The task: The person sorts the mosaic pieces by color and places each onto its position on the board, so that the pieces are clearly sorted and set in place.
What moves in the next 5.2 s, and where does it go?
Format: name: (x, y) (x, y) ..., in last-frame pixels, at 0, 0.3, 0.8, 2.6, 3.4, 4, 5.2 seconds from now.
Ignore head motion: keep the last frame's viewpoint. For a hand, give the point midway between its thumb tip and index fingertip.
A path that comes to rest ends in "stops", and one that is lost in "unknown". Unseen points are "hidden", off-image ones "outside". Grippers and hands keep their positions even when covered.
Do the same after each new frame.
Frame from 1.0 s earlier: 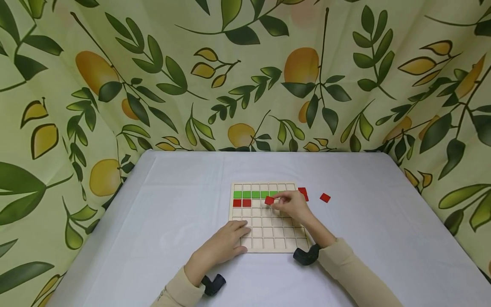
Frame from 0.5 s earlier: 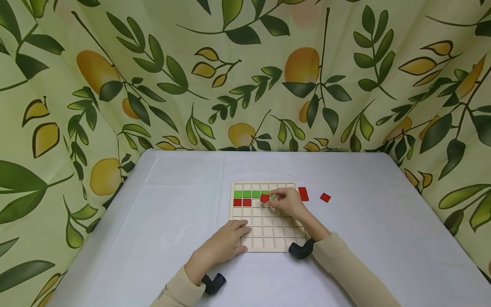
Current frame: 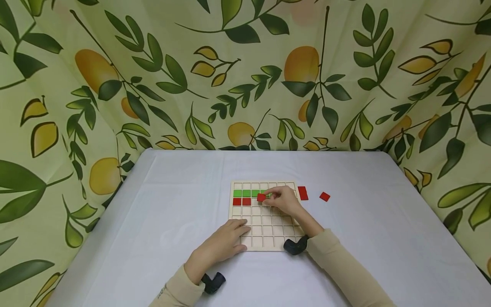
right hand: (266, 200) (264, 200) (262, 201) (259, 203) (263, 203) (271, 202) (291, 200)

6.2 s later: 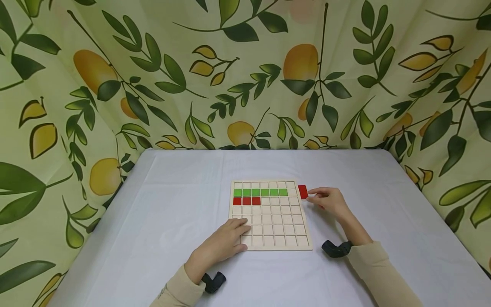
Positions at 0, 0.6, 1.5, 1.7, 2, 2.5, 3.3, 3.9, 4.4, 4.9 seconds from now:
red square mosaic tile: hidden (324, 195) (325, 195) (325, 195) (325, 195) (325, 195) (319, 196) (311, 198) (304, 199) (297, 200)
right hand: (312, 197) (326, 197) (334, 199) (334, 199) (334, 199) (334, 199) (329, 199) (319, 201) (313, 203) (306, 203)

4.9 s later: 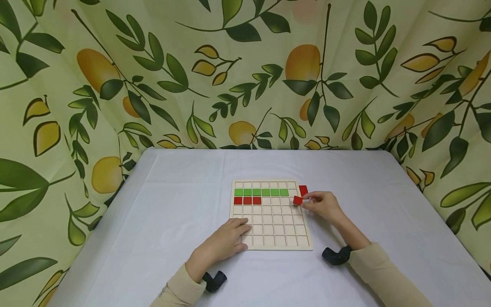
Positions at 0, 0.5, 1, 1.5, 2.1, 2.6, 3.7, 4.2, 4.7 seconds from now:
red square mosaic tile: (298, 200) (292, 201) (286, 202) (282, 202) (276, 202) (272, 201) (267, 200) stops
right hand: (306, 203) (300, 204) (294, 206) (290, 205) (284, 204) (279, 204) (273, 202) stops

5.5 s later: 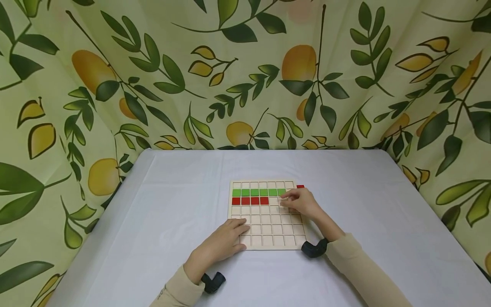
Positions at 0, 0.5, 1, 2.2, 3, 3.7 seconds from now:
right hand: (284, 202) (293, 202) (305, 201) (310, 197) stops

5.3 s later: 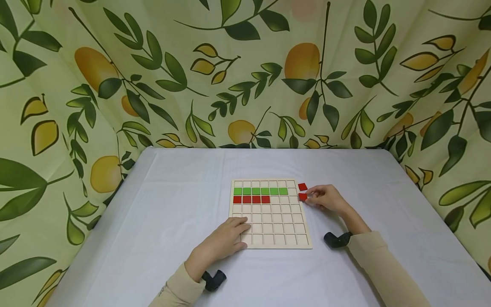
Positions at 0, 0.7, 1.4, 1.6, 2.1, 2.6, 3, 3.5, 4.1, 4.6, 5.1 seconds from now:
red square mosaic tile: (302, 197) (298, 198) (294, 198) (292, 198) (288, 199) (284, 199) (282, 198) (279, 199) stops
right hand: (311, 199) (306, 200) (301, 200) (299, 200) (294, 200) (290, 201) (288, 201) (285, 202) stops

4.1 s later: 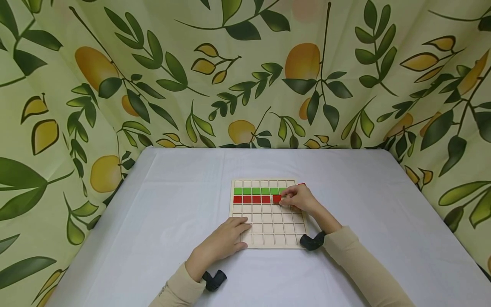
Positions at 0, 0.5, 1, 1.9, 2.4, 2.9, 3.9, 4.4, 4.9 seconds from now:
right hand: (283, 201) (282, 201) (282, 201) (285, 199) (293, 196) (301, 194) (310, 188) stops

